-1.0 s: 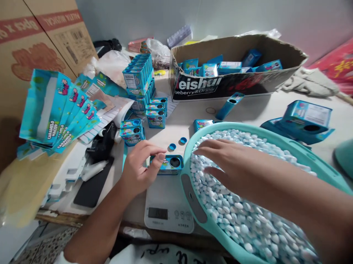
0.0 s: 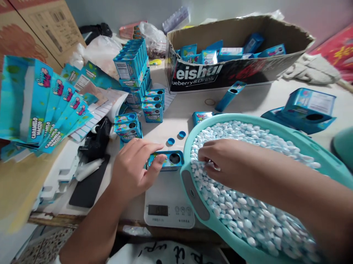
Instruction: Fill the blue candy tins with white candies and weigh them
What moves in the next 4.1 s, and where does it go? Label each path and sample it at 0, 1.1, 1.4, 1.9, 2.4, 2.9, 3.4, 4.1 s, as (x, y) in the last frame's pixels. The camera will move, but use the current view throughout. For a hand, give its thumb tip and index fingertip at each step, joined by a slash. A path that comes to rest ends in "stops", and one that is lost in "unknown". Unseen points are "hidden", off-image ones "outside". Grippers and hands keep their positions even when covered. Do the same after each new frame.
blue candy tin: (166, 160) (166, 161) (169, 158) (171, 159) (162, 159) (167, 157) (177, 158) (166, 158)
left hand: (162, 153)/(163, 150) (165, 157)/(167, 153) (164, 156)/(168, 152) (158, 156)/(161, 152) (158, 161)/(155, 149) (164, 163)/(165, 149) (180, 176)/(190, 182) (165, 167)/(163, 149)
right hand: (206, 161)/(208, 169) (180, 156)/(173, 160) (188, 151)/(170, 151) (209, 166)/(200, 161) unknown

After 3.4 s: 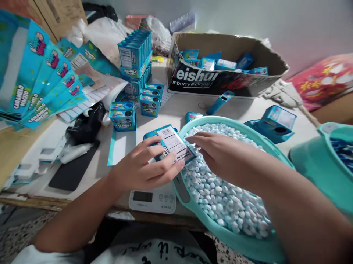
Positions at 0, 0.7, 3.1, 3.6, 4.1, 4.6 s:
blue candy tin: (170, 146) (160, 145) (157, 153) stops
left hand: (170, 161)/(179, 166) (158, 153)/(158, 137) (165, 165)/(161, 138) (164, 162)/(160, 139) (163, 164)/(161, 136) (163, 169)/(169, 131)
right hand: (203, 149)/(186, 148) (187, 153)/(185, 152) unknown

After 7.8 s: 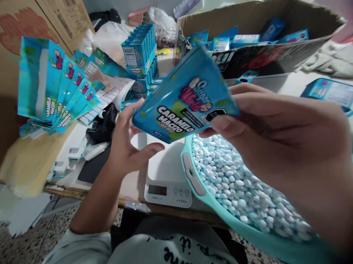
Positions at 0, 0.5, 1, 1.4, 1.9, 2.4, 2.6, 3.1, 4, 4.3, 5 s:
blue candy tin: (185, 98) (169, 122) (187, 137) (186, 135) (178, 138) (176, 139) (177, 139) (165, 130) (173, 134) (167, 141) (168, 147)
left hand: (162, 149)/(144, 107) (162, 145)/(143, 118) (162, 149)/(174, 144) (159, 146)/(171, 145) (154, 155)/(149, 128) (154, 148)/(147, 117) (155, 147)/(149, 117) (153, 144)/(137, 112) (167, 142)/(158, 128) (164, 150)/(164, 135) (165, 136)/(164, 125)
right hand: (204, 121)/(196, 124) (197, 128)/(196, 115) (198, 110)/(176, 128) (191, 115)/(174, 126) (186, 126)/(175, 117) (186, 128)/(183, 122) (186, 127)/(186, 120) (204, 129)/(191, 114) (198, 131)/(181, 116) (190, 135)/(174, 126) (192, 155)/(175, 136)

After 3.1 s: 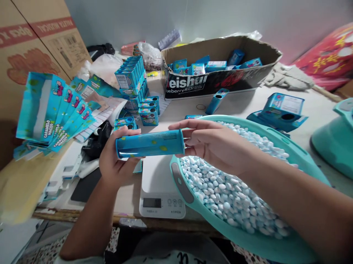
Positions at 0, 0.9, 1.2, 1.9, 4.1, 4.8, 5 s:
blue candy tin: (150, 144) (158, 147) (157, 153) (155, 158) (154, 154) (126, 134) (124, 136)
left hand: (142, 156)/(126, 131) (156, 154)/(147, 142) (154, 161)/(153, 147) (152, 149)/(152, 139) (153, 160)/(157, 145) (125, 139)/(126, 125) (122, 140)/(125, 126)
right hand: (181, 141)/(170, 129) (176, 143)/(162, 132) (172, 146)/(159, 140) (178, 164)/(163, 148) (190, 153)/(185, 150) (186, 155)/(187, 151) (186, 156)/(187, 150)

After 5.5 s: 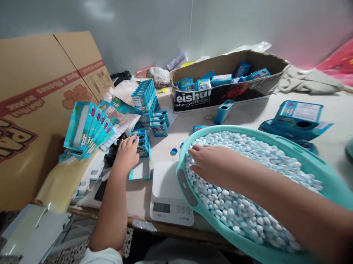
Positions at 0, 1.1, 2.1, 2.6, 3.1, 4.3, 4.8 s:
blue candy tin: (159, 129) (170, 131) (162, 164) (169, 169) (162, 169) stops
blue candy tin: (158, 120) (176, 124) (169, 156) (174, 158) (162, 148) (157, 153) (157, 153)
left hand: (137, 153)/(141, 138) (177, 132)/(174, 122) (159, 168)/(170, 149) (169, 181)/(176, 158) (161, 140)/(167, 134) (144, 150)/(151, 154) (137, 149)/(142, 152)
right hand: (192, 164)/(193, 160) (197, 177)/(196, 172) (195, 167)/(192, 162) (193, 168)/(192, 163) (192, 167)/(193, 163) (201, 169)/(198, 166) unknown

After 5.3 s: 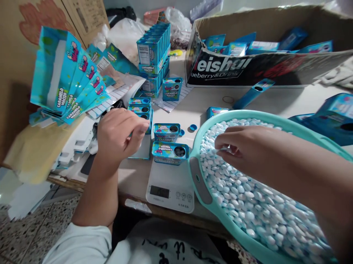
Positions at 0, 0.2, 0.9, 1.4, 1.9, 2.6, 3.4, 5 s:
pinch of white candies: (229, 150) (225, 146) (183, 150) (187, 148) (184, 148) (180, 149) hidden hidden
left hand: (146, 124)/(147, 129) (148, 125)/(149, 130) (154, 131)/(154, 137) (153, 130)/(152, 136) (152, 130)/(150, 136) (152, 133)/(149, 137) (155, 130)/(147, 137) (154, 129)/(147, 138)
right hand: (223, 147)/(225, 156) (220, 144)/(220, 152) (184, 146)/(182, 154) (190, 145)/(183, 151) (189, 145)/(180, 149) (184, 148)/(177, 152) (195, 150)/(181, 154) (216, 150)/(210, 160)

